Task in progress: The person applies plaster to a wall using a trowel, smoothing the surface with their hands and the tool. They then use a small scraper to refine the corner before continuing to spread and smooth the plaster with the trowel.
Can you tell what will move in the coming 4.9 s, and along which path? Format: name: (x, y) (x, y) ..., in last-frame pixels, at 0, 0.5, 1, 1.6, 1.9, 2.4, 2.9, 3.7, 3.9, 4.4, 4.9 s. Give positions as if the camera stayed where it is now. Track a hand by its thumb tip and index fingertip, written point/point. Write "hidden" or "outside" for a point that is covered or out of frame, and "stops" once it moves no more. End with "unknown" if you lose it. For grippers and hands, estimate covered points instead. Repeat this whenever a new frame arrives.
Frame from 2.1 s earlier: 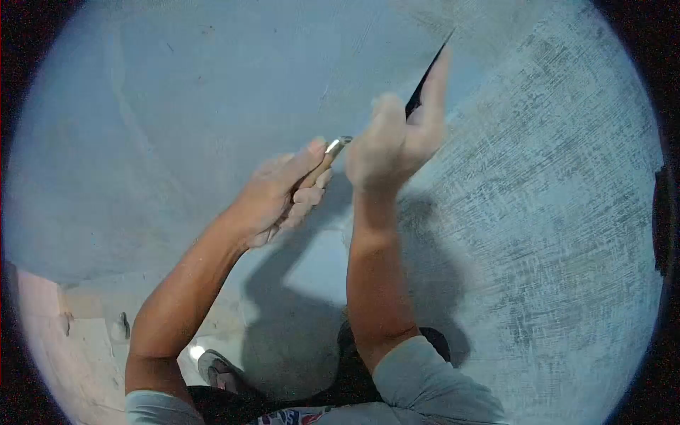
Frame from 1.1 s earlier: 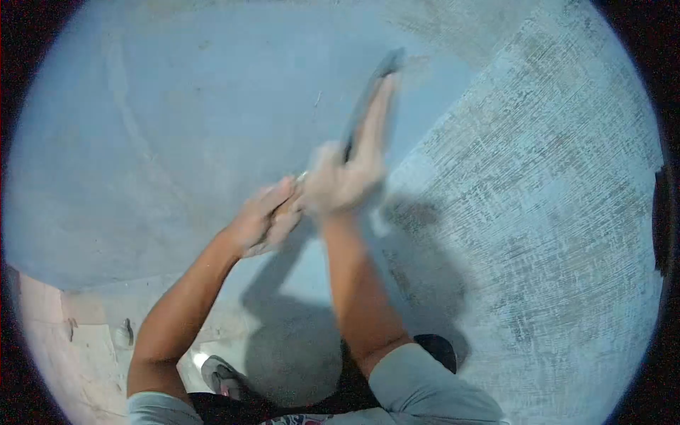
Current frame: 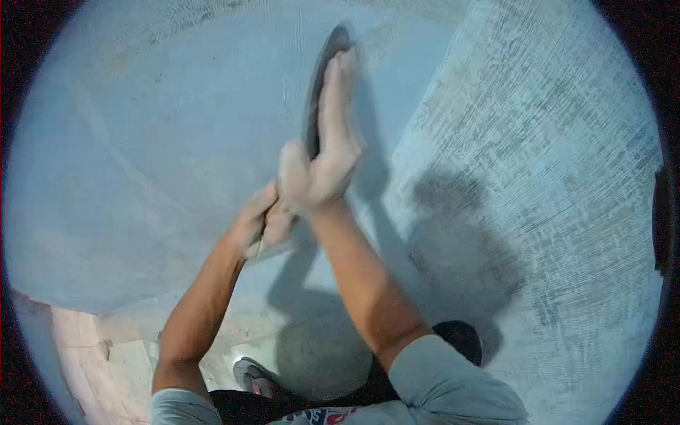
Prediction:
steel trowel with wooden handle: (313, 130) (275, 174) (272, 185) (302, 146) (317, 121) (319, 101) (322, 71) (275, 151) (366, 61) (324, 76) (305, 91)
left hand: (267, 179)/(287, 205) (249, 210)/(270, 221) (251, 207)/(267, 222) (258, 180)/(275, 207) (273, 171)/(286, 200) (258, 147)/(269, 188) (256, 131)/(265, 181) (255, 190)/(276, 214) (291, 119)/(289, 172) (269, 130)/(281, 177) (259, 144)/(272, 185)
right hand: (306, 135)/(343, 61) (278, 175)/(311, 115) (270, 194)/(299, 131) (297, 145)/(333, 74) (301, 125)/(338, 48) (290, 102)/(341, 25) (298, 81)/(349, 4) (267, 155)/(291, 70) (329, 71)/(369, 1) (289, 80)/outside (282, 97)/(311, 5)

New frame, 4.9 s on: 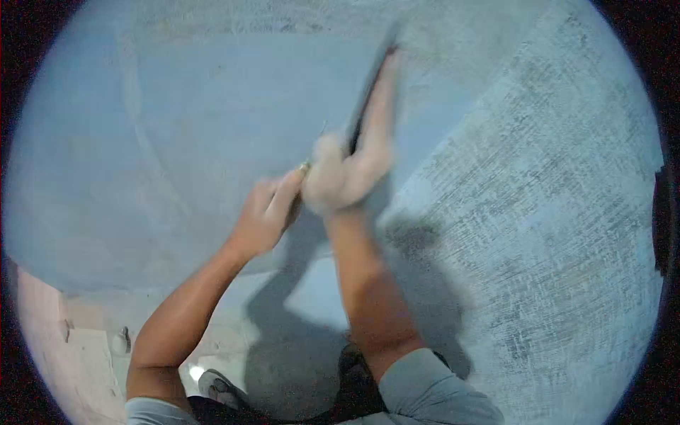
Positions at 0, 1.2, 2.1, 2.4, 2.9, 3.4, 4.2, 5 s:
steel trowel with wooden handle: (356, 132) (422, 104) (319, 178) (391, 131) (388, 131) (386, 126) (253, 153) (300, 120)
left hand: (296, 167)/(294, 208) (343, 135)/(329, 192) (302, 220)/(301, 245) (322, 179)/(313, 223) (323, 164)/(312, 208) (314, 176)/(307, 219) (205, 235)/(217, 271) (244, 183)/(249, 219)
right hand: (339, 132)/(392, 59) (393, 98)/(431, 33) (301, 171)/(342, 110) (357, 121)/(409, 71) (386, 120)/(437, 80) (402, 120)/(450, 87) (283, 152)/(374, 95) (311, 118)/(407, 68)

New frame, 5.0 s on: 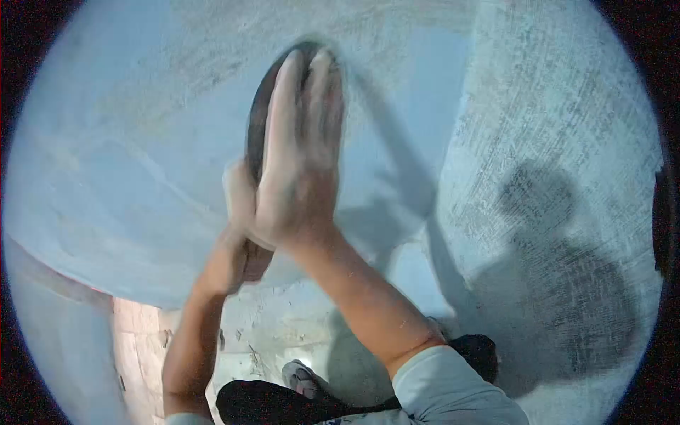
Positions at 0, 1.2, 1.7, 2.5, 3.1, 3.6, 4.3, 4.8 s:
steel trowel with wooden handle: (256, 151) (275, 181) (325, 151) (278, 213) (330, 182) (266, 214) (371, 163) (319, 187)
left hand: (248, 208)/(263, 235) (265, 223)/(278, 240) (299, 198)/(295, 235) (245, 246)/(267, 241) (287, 219)/(294, 237) (242, 257)/(249, 275) (321, 205)/(313, 236) (283, 228)/(284, 253)
right hand: (247, 153)/(305, 60) (271, 186)/(306, 97) (312, 153)/(364, 77) (256, 204)/(302, 164) (309, 173)/(378, 136) (263, 221)/(323, 169) (363, 160)/(426, 131) (312, 179)/(384, 144)

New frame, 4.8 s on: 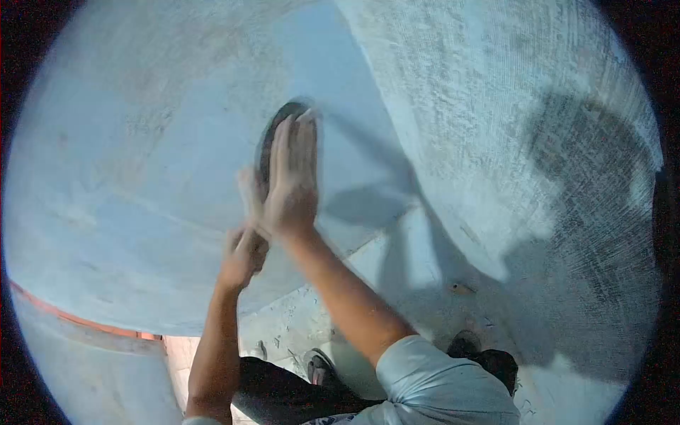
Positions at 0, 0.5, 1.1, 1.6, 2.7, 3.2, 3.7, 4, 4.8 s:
steel trowel with wooden handle: (263, 175) (241, 202) (263, 178) (254, 196) (250, 195) (224, 223) (247, 186) (296, 116) (247, 191)
left hand: (254, 219)/(261, 241) (238, 246)/(250, 266) (254, 226)/(264, 251) (251, 241)/(263, 267) (246, 243)/(252, 264) (234, 261)/(243, 277) (245, 234)/(252, 252) (281, 171)/(280, 204) (246, 235)/(253, 262)
right hand: (246, 170)/(293, 121) (230, 210)/(264, 160) (254, 179)/(287, 132) (244, 200)/(274, 154) (239, 201)/(268, 155) (216, 233)/(236, 180) (238, 188)/(265, 133) (287, 113)/(324, 66) (244, 195)/(266, 138)

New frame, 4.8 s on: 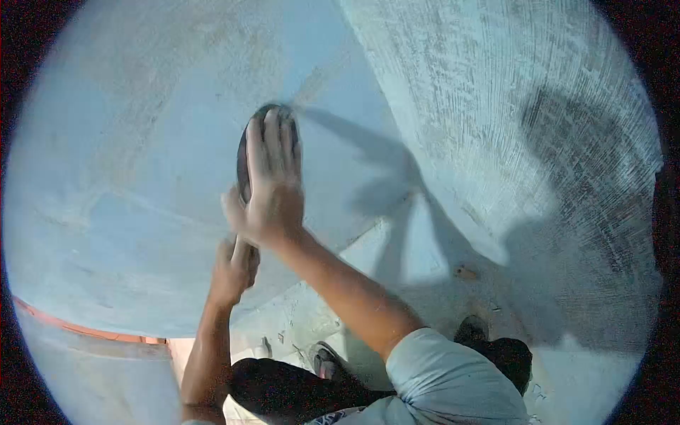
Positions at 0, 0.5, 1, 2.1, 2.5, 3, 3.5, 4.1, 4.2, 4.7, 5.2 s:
steel trowel with wooden handle: (243, 178) (217, 217) (235, 200) (239, 201) (261, 156) (273, 137) (276, 122) (265, 155) (275, 135) (280, 138) (287, 141)
left hand: (245, 225)/(253, 254) (226, 251)/(234, 274) (243, 244)/(252, 271) (239, 243)/(247, 258) (254, 210)/(260, 224) (265, 190)/(269, 209) (268, 177)/(275, 203) (261, 204)/(269, 226) (265, 189)/(273, 212) (272, 189)/(280, 217) (276, 191)/(282, 216)
right hand: (241, 183)/(261, 121) (212, 221)/(228, 165) (231, 203)/(237, 149) (233, 210)/(242, 148) (255, 159)/(271, 97) (267, 139)/(282, 79) (269, 125)/(289, 66) (264, 155)/(278, 94) (269, 140)/(287, 80) (276, 139)/(295, 81) (285, 141)/(301, 86)

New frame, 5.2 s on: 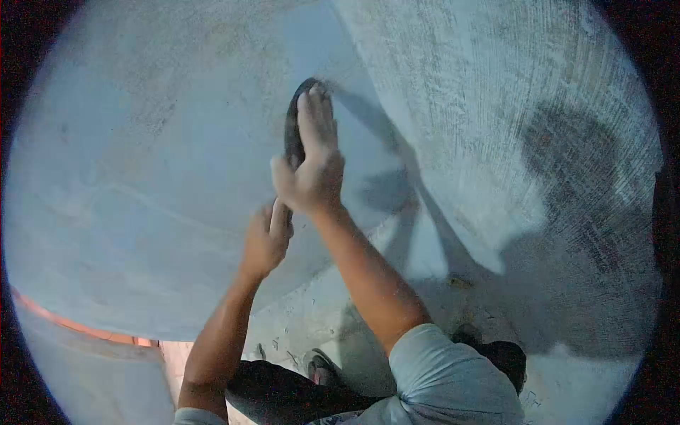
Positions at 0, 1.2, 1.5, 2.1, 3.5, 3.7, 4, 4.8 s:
steel trowel with wooden handle: (293, 149) (274, 123) (252, 178) (278, 126) (272, 167) (297, 98) (276, 156) (276, 117)
left hand: (281, 197)/(285, 222) (260, 187)/(266, 214) (250, 225)/(261, 247) (267, 182)/(271, 200) (271, 213)/(278, 233) (279, 165)/(286, 194) (269, 203)/(279, 230) (271, 172)/(276, 202)
right hand: (292, 149)/(310, 97) (261, 135)/(282, 78) (250, 179)/(261, 121) (267, 131)/(291, 72) (271, 172)/(280, 114) (288, 105)/(305, 53) (273, 161)/(281, 104) (269, 116)/(290, 64)

